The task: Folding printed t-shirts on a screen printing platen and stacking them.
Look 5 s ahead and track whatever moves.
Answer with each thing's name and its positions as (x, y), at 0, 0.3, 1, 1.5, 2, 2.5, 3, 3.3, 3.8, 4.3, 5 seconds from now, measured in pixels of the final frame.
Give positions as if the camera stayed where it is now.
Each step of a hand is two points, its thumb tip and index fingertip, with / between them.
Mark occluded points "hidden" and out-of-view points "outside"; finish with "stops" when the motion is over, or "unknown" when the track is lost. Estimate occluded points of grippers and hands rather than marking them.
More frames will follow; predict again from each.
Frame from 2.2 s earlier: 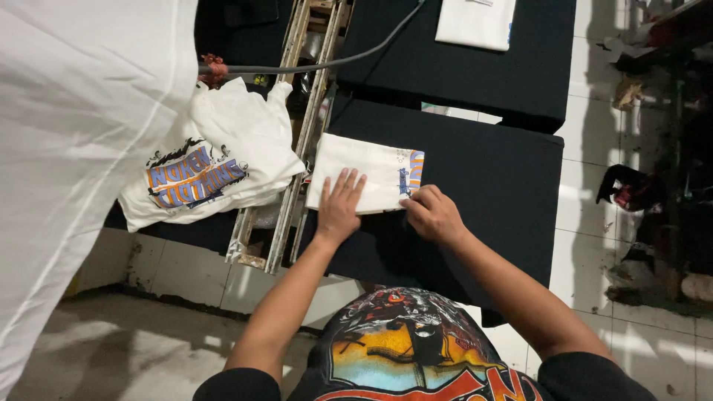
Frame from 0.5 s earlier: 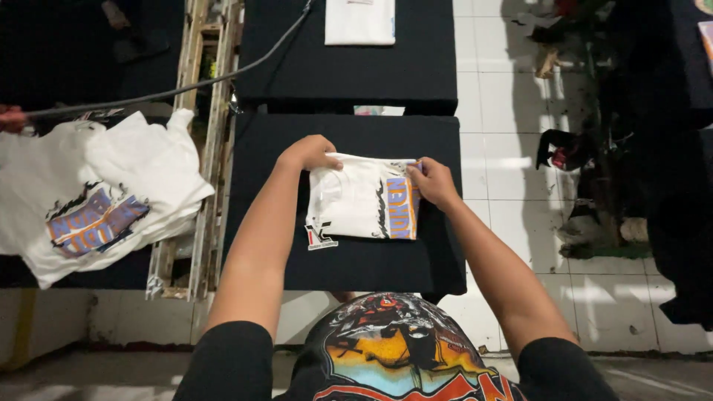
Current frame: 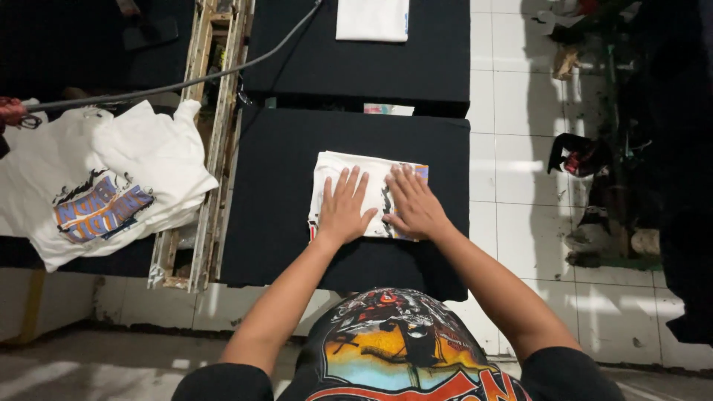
left hand: (377, 208)/(367, 175) (364, 198)/(353, 166) (315, 230)/(304, 222) (336, 215)/(327, 210) (321, 223)/(316, 205) (349, 209)/(332, 178) (357, 212)/(345, 168) (354, 213)/(339, 160) (363, 216)/(338, 177) (341, 226)/(325, 192) (315, 229)/(300, 219)
right hand: (381, 218)/(388, 178) (376, 227)/(393, 176) (368, 227)/(368, 205) (354, 203)/(359, 194) (362, 213)/(366, 186) (362, 221)/(375, 179) (376, 222)/(395, 177) (380, 223)/(399, 172) (381, 233)/(399, 180) (404, 189)/(404, 158) (354, 174)/(356, 154)

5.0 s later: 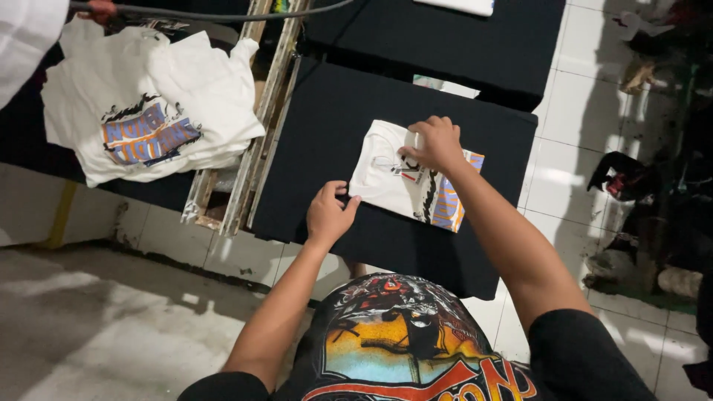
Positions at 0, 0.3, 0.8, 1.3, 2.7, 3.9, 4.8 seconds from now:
left hand: (356, 199)/(343, 186) (359, 198)/(346, 182) (352, 194)/(344, 183) (357, 194)/(346, 190) (424, 213)/(403, 179) (408, 223)/(386, 197) (428, 219)/(440, 229)
right hand: (404, 151)/(411, 131) (427, 130)/(437, 119) (466, 200)/(489, 183) (453, 231)/(459, 228) (459, 238)/(457, 228) (474, 195)/(484, 188) (452, 195)/(461, 168)

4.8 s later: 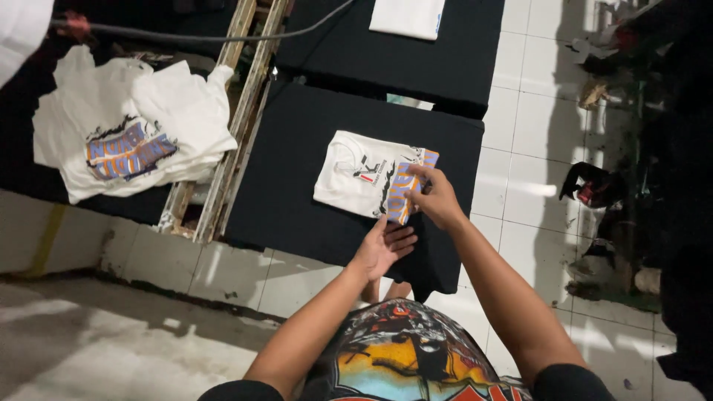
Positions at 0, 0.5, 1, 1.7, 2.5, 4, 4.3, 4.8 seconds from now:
folded white printed t-shirt: (374, 177) (404, 200) (532, 203) outside outside outside outside outside
left hand: (385, 214)/(399, 225) (393, 208)/(404, 205) (514, 222)/(513, 210) (671, 117)/(679, 113) outside outside outside outside
right hand: (406, 191)/(412, 167) (437, 234)/(447, 202) (589, 174)/(558, 143) outside outside outside outside outside

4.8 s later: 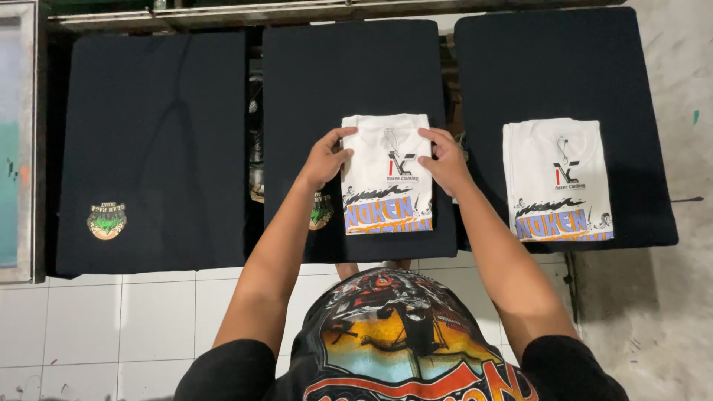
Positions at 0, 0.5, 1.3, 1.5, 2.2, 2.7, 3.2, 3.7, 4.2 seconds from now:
left hand: (347, 153)/(351, 133) (344, 163)/(345, 141) (355, 191)/(349, 159) (355, 188)/(350, 158) (346, 154)/(347, 132) (346, 161)/(348, 139) (375, 174)/(372, 142) (383, 157)/(387, 126) (383, 149)/(389, 125)
right hand: (421, 161)/(420, 132) (415, 167)/(413, 134) (423, 203)/(433, 164) (421, 202)/(431, 163) (418, 165)/(415, 141) (418, 165)/(414, 139) (398, 173)/(412, 137) (387, 182)/(391, 158) (374, 187)/(374, 188)

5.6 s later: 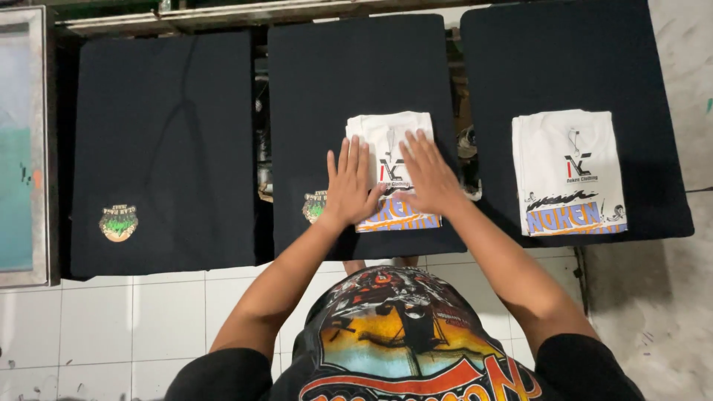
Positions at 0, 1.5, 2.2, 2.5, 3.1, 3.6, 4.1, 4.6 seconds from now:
left hand: (387, 187)/(366, 145) (363, 235)/(355, 225) (395, 239)/(387, 193) (382, 200)/(370, 160) (377, 176)/(364, 138) (386, 196)/(372, 159) (382, 192)/(372, 151) (396, 166)/(416, 145)
right hand: (388, 197)/(399, 143) (432, 227)/(435, 220) (395, 231)/(406, 193) (408, 188)/(417, 152) (405, 158)/(411, 125) (382, 188)/(393, 149) (386, 197)/(410, 155) (364, 209)/(406, 177)

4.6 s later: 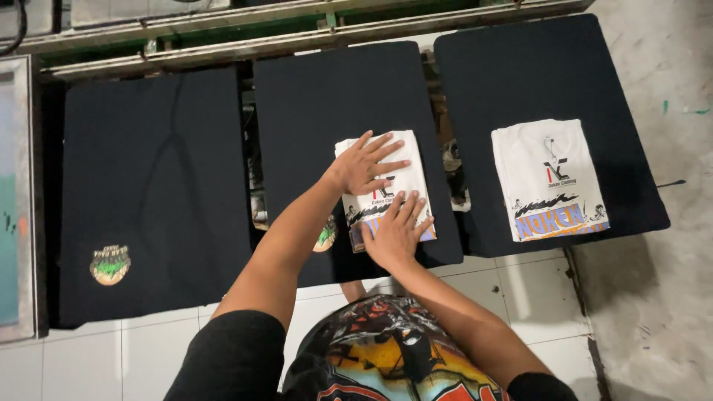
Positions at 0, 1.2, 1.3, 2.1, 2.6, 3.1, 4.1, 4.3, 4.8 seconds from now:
left hand: (392, 185)/(408, 164) (389, 184)/(411, 165) (388, 184)/(411, 165) (446, 240)/(456, 208) (628, 338)/(673, 339) outside outside outside outside
right hand: (363, 229)/(401, 195) (360, 215)/(409, 191) (359, 215)/(408, 192) (449, 259)/(456, 226) outside outside outside outside outside

